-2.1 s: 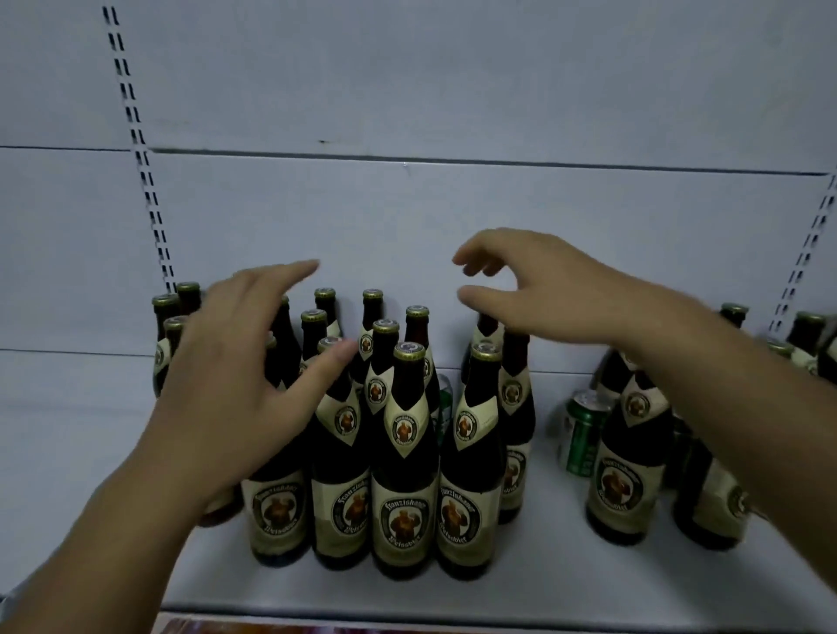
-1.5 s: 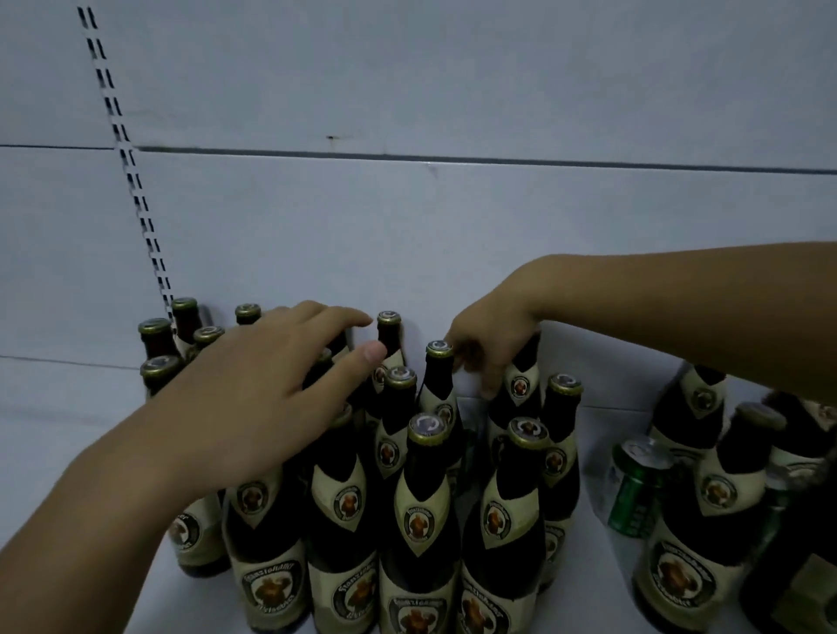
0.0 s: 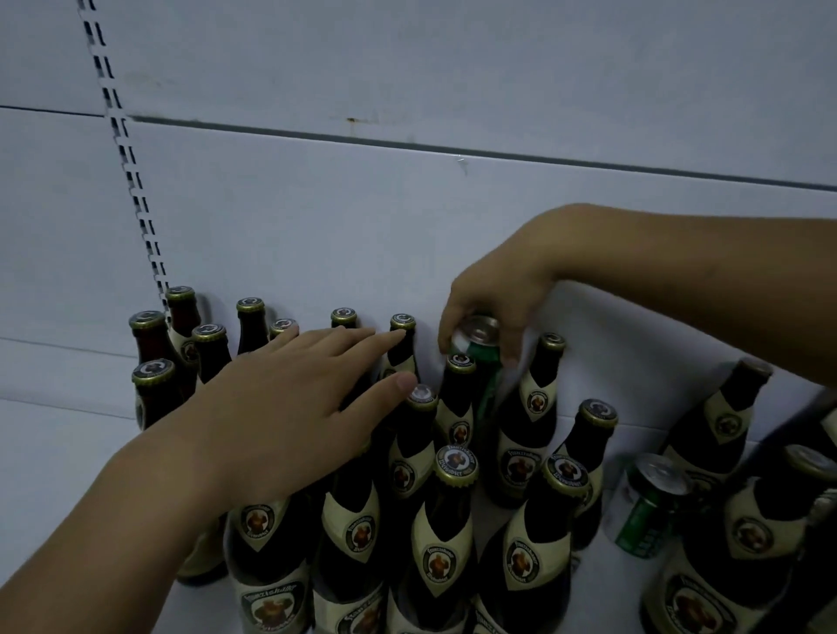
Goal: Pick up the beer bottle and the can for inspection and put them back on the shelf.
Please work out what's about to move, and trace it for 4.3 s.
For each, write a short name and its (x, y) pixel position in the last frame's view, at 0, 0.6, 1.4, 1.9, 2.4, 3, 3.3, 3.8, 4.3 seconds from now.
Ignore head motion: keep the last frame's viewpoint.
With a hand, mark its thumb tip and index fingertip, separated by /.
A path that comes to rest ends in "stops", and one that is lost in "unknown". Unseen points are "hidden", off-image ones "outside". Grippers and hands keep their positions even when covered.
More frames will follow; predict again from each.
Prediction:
green Snow beer can: (480, 366) (504, 275) hidden hidden hidden outside outside outside outside
left hand: (405, 372)/(416, 310) (412, 378)/(395, 306) outside/(822, 600) unknown
right hand: (511, 370)/(446, 349) (512, 234)/(498, 218) unknown

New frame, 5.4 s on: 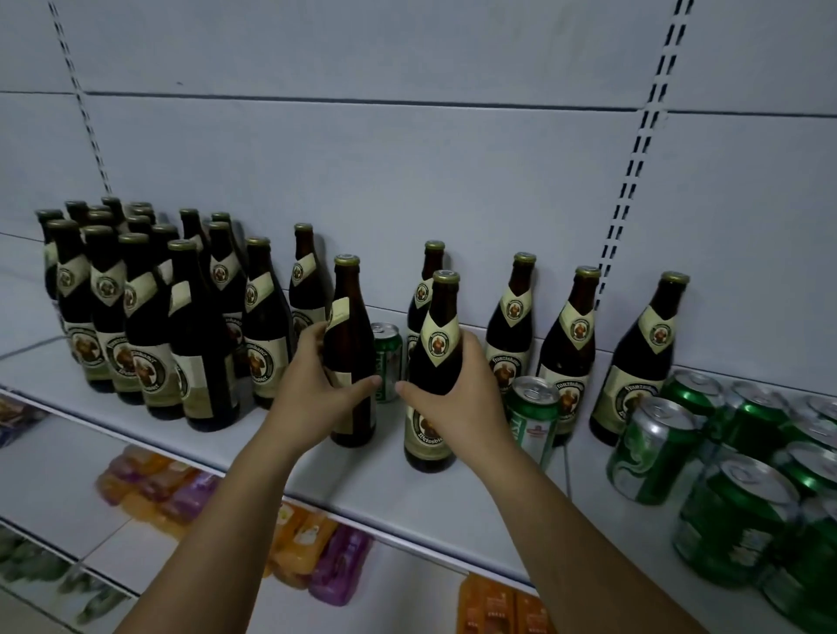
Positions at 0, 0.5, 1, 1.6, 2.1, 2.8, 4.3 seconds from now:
brown Franziskaner beer bottle: (349, 359) (313, 370) (252, 355) (249, 348) (249, 357) stops
brown Franziskaner beer bottle: (434, 379) (398, 375) (317, 337) (314, 330) stops
green Tsingtao beer can: (385, 362) (385, 362) (385, 362) (383, 362) (381, 363) (397, 372) outside
green Tsingtao beer can: (452, 380) (452, 380) (452, 380) (452, 380) (444, 370) (439, 385) outside
left hand: (379, 380)/(340, 325) (343, 396)/(309, 345) (288, 380)/(227, 331) (290, 378)/(205, 324) (395, 385)/(367, 327) (400, 389)/(369, 319) unknown
right hand: (397, 384)/(432, 337) (366, 385)/(397, 340) (292, 348)/(320, 308) (309, 334)/(358, 277) (409, 365)/(444, 322) (419, 409)/(461, 343) unknown

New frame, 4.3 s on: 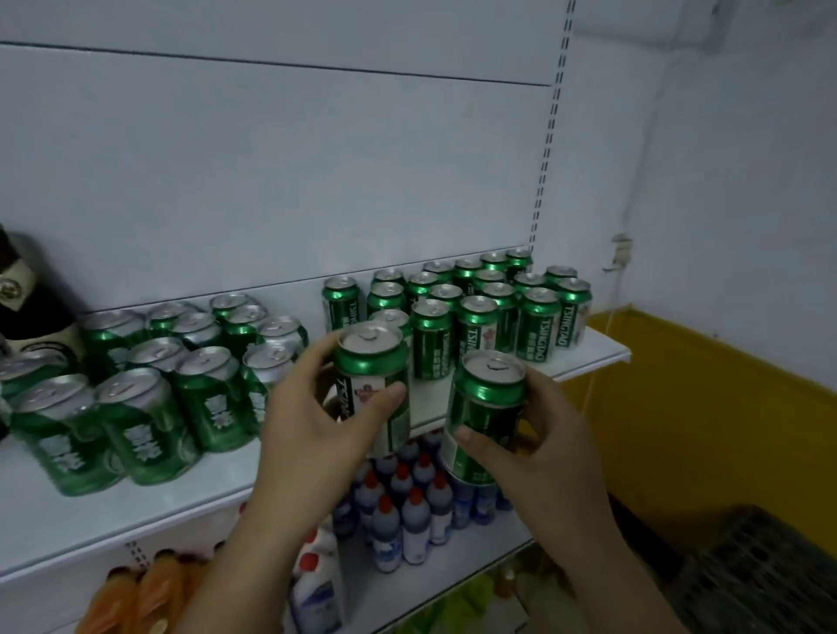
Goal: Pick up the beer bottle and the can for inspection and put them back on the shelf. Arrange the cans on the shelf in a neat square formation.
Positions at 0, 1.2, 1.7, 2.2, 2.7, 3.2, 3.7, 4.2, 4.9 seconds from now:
green Tsingtao beer can: (373, 390) (319, 309) (315, 321) hidden hidden hidden hidden hidden hidden
green Tsingtao beer can: (481, 418) (344, 327) (351, 331) hidden hidden hidden hidden hidden hidden
brown Franziskaner beer bottle: (29, 314) (29, 314) (29, 314) (29, 314) (29, 314) (29, 314) (29, 314) (29, 314) (11, 313)
left hand: (404, 386)/(369, 327) (318, 321)/(296, 302) (319, 325)/(313, 282) (239, 319)/(148, 254) outside outside outside outside outside
right hand: (456, 431)/(497, 364) (339, 346)/(345, 314) (339, 346)/(328, 299) (278, 352)/(259, 257) outside outside outside outside/(34, 237) outside/(5, 270)

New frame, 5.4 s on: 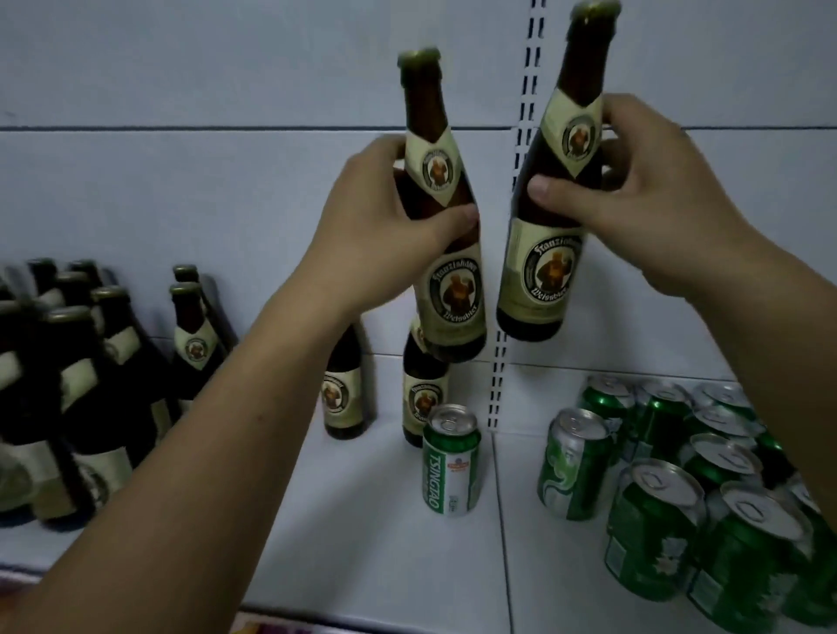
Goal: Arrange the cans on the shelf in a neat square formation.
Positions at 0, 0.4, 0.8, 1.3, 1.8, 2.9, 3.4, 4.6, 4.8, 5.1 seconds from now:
brown Franziskaner beer bottle: (442, 216) (199, 182) (180, 386) (192, 418) (194, 389) (190, 414) stops
brown Franziskaner beer bottle: (555, 190) (317, 183) (240, 312) (236, 351) (221, 333) (213, 333) (213, 333) (213, 333) (213, 333) hidden
brown Franziskaner beer bottle: (344, 379) (344, 379) (344, 379) (344, 379) (344, 379) (336, 359) (312, 372) (254, 408) stops
brown Franziskaner beer bottle: (424, 379) (424, 379) (424, 379) (424, 379) (424, 379) (416, 366) (369, 362) (291, 356) stops
left hand: (477, 206)/(443, 159) (241, 156)/(186, 96) (224, 355)/(177, 304) (226, 397)/(179, 337) (226, 389)/(174, 328) (359, 368)/(324, 315) (330, 398)/(288, 330) (425, 458)/(384, 378) (471, 501)/(438, 410) (461, 477)/(443, 415)
right hand: (531, 181)/(554, 123) (293, 159)/(307, 112) (211, 292)/(235, 263) (222, 332)/(234, 313) (218, 341)/(230, 318) (401, 322)/(426, 278) (362, 336)/(368, 285) (423, 341)/(418, 319) (477, 407)/(471, 360) (477, 483)/(523, 386)

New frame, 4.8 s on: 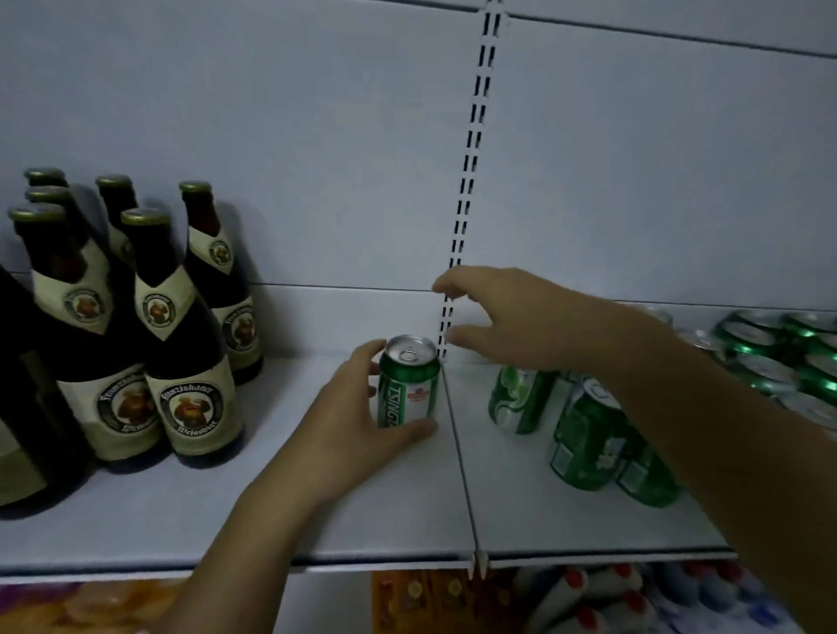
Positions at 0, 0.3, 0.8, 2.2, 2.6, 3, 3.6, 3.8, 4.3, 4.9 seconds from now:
green Tsingtao beer can: (408, 386) (408, 388) (446, 405) outside outside outside (834, 445) stops
left hand: (439, 426)/(398, 340) (425, 405)/(404, 345) (468, 447)/(452, 359) outside outside outside outside outside outside outside
right hand: (443, 333)/(433, 286) (451, 408)/(491, 309) (517, 527)/(593, 397) outside outside outside outside outside outside outside

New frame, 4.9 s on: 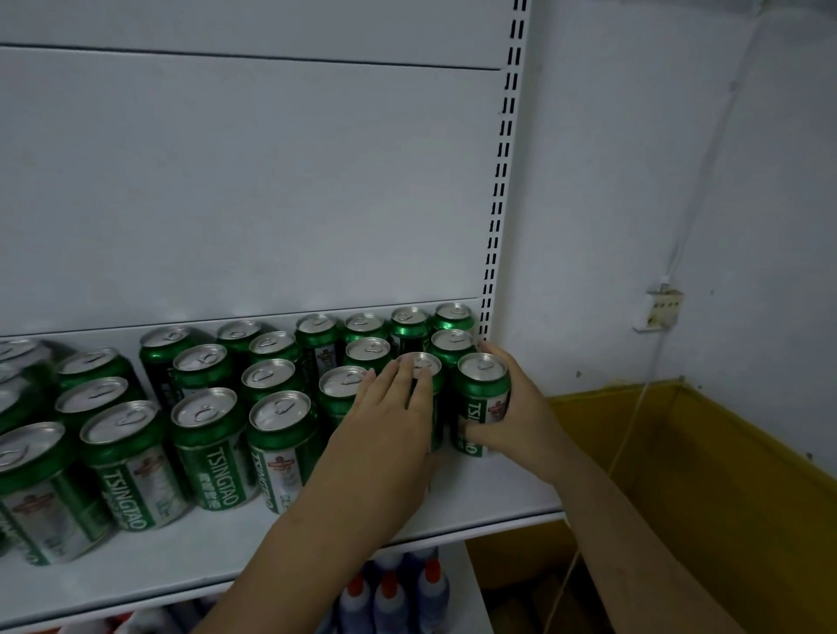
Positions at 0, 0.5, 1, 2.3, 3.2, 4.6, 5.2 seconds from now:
green Tsingtao beer can: (480, 404) (469, 390) (456, 385) (483, 398) stops
green Tsingtao beer can: (451, 356) (440, 345) (437, 343) (455, 347) (462, 343) hidden hidden
green Tsingtao beer can: (421, 392) (421, 392) (421, 392) (421, 392) (421, 392) (413, 435) (426, 405)
left hand: (444, 432)/(427, 341) (419, 518)/(404, 411) (421, 508)/(410, 420) (449, 421)/(425, 337) (452, 420)/(428, 335) (434, 475)/(411, 390) (435, 439)/(412, 363)
right hand: (463, 435)/(471, 351) (452, 425)/(464, 355) (485, 367)/(467, 354) (479, 344)/(429, 338) (491, 319)/(464, 293) (423, 366)/(395, 333) (427, 418)/(401, 367)

